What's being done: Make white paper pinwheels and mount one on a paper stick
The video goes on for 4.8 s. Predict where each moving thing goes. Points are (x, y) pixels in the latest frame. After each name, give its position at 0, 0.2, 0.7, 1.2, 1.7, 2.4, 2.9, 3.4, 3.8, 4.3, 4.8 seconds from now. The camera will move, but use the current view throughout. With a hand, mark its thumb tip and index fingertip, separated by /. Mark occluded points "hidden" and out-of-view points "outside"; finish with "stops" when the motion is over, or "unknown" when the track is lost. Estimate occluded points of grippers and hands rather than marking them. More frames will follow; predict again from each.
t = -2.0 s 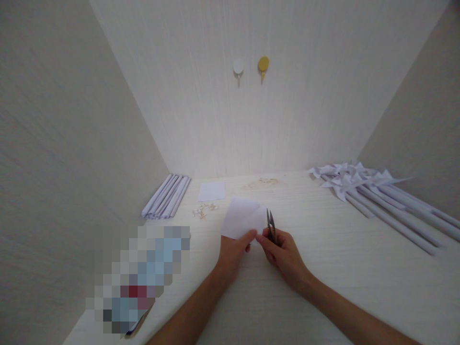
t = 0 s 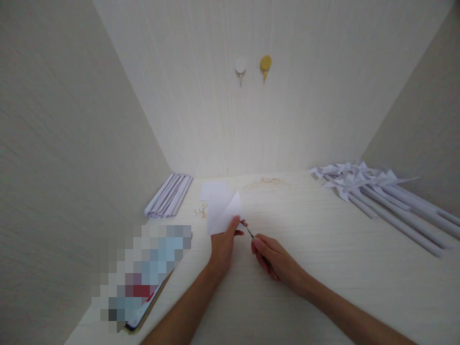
white paper square with diagonal cuts: (224, 213) (226, 213) (248, 214) (250, 221) (241, 217) (241, 217) (243, 217) (243, 217) (243, 217) (223, 213) (220, 212)
small metal thread snips: (258, 244) (264, 232) (276, 225) (288, 219) (267, 229) (270, 228) (270, 227) (270, 227) (271, 226) (259, 231) (257, 243)
left hand: (239, 216)/(239, 217) (241, 218)/(237, 217) (243, 217)/(242, 223) (259, 231)/(253, 236) (252, 225)/(246, 234) (251, 224)/(245, 231) (254, 227)/(246, 237) (255, 226)/(248, 226) (255, 227)/(249, 230) (239, 215)/(236, 216) (238, 214)/(234, 213)
right hand: (252, 237)/(255, 256) (251, 240)/(260, 246) (259, 232)/(266, 238) (269, 222)/(274, 227) (255, 236)/(262, 245) (254, 238)/(258, 240) (255, 234)/(261, 243) (255, 234)/(261, 241) (255, 234)/(262, 241) (257, 234)/(252, 244) (251, 241)/(253, 255)

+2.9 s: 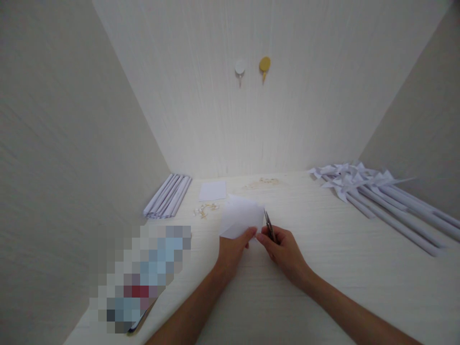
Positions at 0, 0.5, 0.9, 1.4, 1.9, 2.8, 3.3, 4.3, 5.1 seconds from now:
white paper square with diagonal cuts: (242, 217) (242, 217) (243, 217) (222, 213) (220, 212) (221, 213) (221, 213) (245, 216) (245, 221)
small metal thread snips: (270, 227) (269, 227) (270, 226) (258, 231) (256, 243) (256, 244) (257, 243) (274, 224) (267, 231)
left hand: (253, 227)/(246, 237) (254, 226)/(247, 226) (255, 227)/(248, 230) (238, 215)/(235, 216) (237, 214)/(233, 213) (238, 215)/(235, 215) (239, 216)/(235, 214) (241, 216)/(242, 217) (255, 226)/(252, 226)
right hand: (254, 234)/(260, 243) (254, 234)/(260, 241) (255, 234)/(261, 241) (256, 234)/(252, 244) (250, 241)/(253, 255) (249, 240)/(254, 255) (250, 240)/(256, 256) (259, 231)/(264, 237) (255, 235)/(261, 247)

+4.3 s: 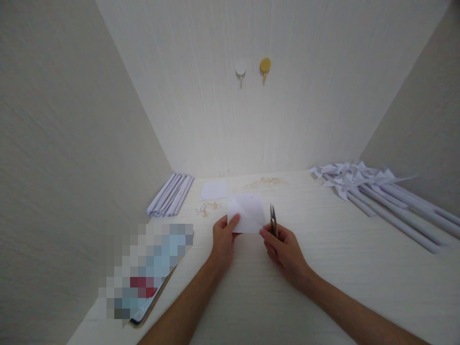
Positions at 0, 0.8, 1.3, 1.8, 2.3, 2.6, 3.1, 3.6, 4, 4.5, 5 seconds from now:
white paper square with diagonal cuts: (246, 215) (246, 219) (236, 212) (244, 217) (250, 221) (250, 220) (249, 221) (248, 219) (250, 220) (224, 208) (226, 209)
small metal thread snips: (274, 222) (267, 229) (268, 226) (269, 227) (270, 228) (270, 228) (270, 228) (268, 225) (270, 226) (254, 243) (256, 248)
left hand: (242, 214)/(243, 215) (256, 224)/(253, 224) (246, 217)/(242, 216) (254, 222)/(249, 225) (257, 225)/(254, 231) (258, 227)/(255, 231) (256, 226)/(253, 235) (255, 223)/(251, 234) (258, 227)/(253, 233) (235, 212)/(230, 211) (237, 212)/(237, 213)
right hand: (259, 229)/(265, 235) (256, 233)/(262, 244) (256, 232)/(256, 239) (255, 235)/(258, 240) (253, 235)/(255, 241) (252, 236)/(260, 243) (255, 229)/(262, 241) (256, 230)/(261, 241) (257, 230)/(268, 242) (254, 238)/(250, 251) (250, 238)/(252, 256)

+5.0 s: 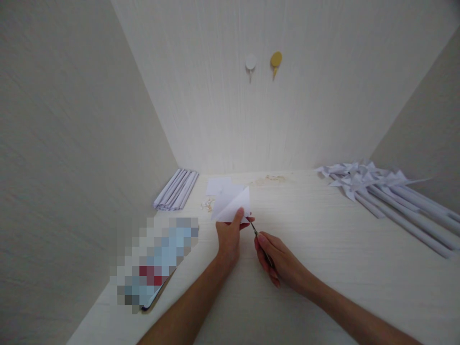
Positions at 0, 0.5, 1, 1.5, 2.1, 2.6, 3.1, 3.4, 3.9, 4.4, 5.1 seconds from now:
white paper square with diagonal cuts: (232, 204) (233, 204) (234, 205) (234, 205) (228, 205) (253, 213) (251, 209) (244, 205) (241, 204) (251, 210) (254, 211)
small metal thread snips: (262, 243) (262, 244) (262, 243) (262, 244) (259, 241) (295, 211) (257, 179) stops
left hand: (243, 208)/(243, 209) (245, 209)/(244, 211) (244, 209)/(244, 211) (245, 209)/(243, 211) (240, 207)/(238, 208) (258, 224)/(260, 224) (254, 216)/(256, 217) (249, 210)/(249, 212) (249, 208)/(248, 210) (260, 218)/(258, 217) (262, 221)/(260, 221)
right hand: (256, 234)/(257, 251) (256, 232)/(257, 250) (256, 233)/(257, 251) (255, 233)/(258, 252) (254, 234)/(259, 254) (291, 204)/(290, 212) (255, 180)/(257, 182) (251, 180)/(251, 181) (258, 185)/(257, 188) (264, 221)/(264, 229) (260, 227)/(260, 229)

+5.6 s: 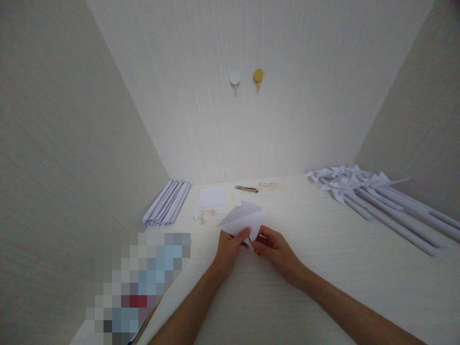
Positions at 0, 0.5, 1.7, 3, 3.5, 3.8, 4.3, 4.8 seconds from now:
white paper square with diagonal cuts: (242, 221) (237, 218) (248, 217) (255, 220) (250, 216) (249, 224) (246, 220) (245, 219)
left hand: (251, 228)/(248, 228) (248, 225)/(243, 222) (253, 230)/(252, 233) (257, 232)/(252, 240) (245, 223)/(241, 228) (254, 234)/(249, 230) stops
right hand: (251, 245)/(251, 241) (251, 241)/(256, 243) (250, 235)/(255, 241) (250, 238)/(248, 230) (255, 236)/(256, 237) (265, 222)/(268, 229) (253, 236)/(258, 244) (250, 241)/(256, 247)

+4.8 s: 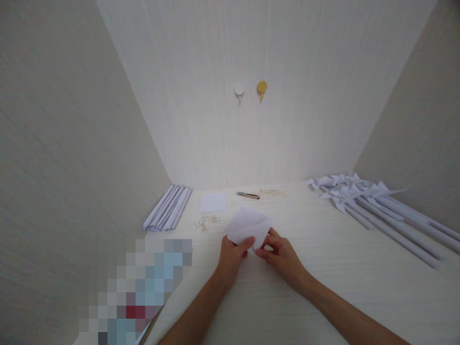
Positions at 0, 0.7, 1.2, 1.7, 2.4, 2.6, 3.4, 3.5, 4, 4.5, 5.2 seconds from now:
white paper square with diagonal cuts: (248, 227) (249, 228) (255, 234) (252, 233) (243, 229) (244, 231) (247, 232) (249, 232) (254, 237) (255, 246) (256, 242)
left hand: (255, 237)/(249, 237) (256, 237)/(250, 241) (256, 237)/(249, 241) (257, 241)/(256, 239) (252, 235)/(247, 226) (249, 232)/(245, 225) (245, 229)/(245, 229) (247, 230)/(247, 229) (254, 236)/(253, 237) (257, 245)/(256, 241) (258, 241)/(258, 239)
right hand: (253, 249)/(259, 256) (253, 247)/(260, 254) (252, 249)/(250, 248) (265, 231)/(268, 238) (251, 250)/(258, 256) (251, 250)/(259, 257) (256, 249)/(256, 247) (256, 245)/(257, 245) (260, 240)/(262, 244) (262, 246)/(265, 250) (262, 239)/(267, 213)

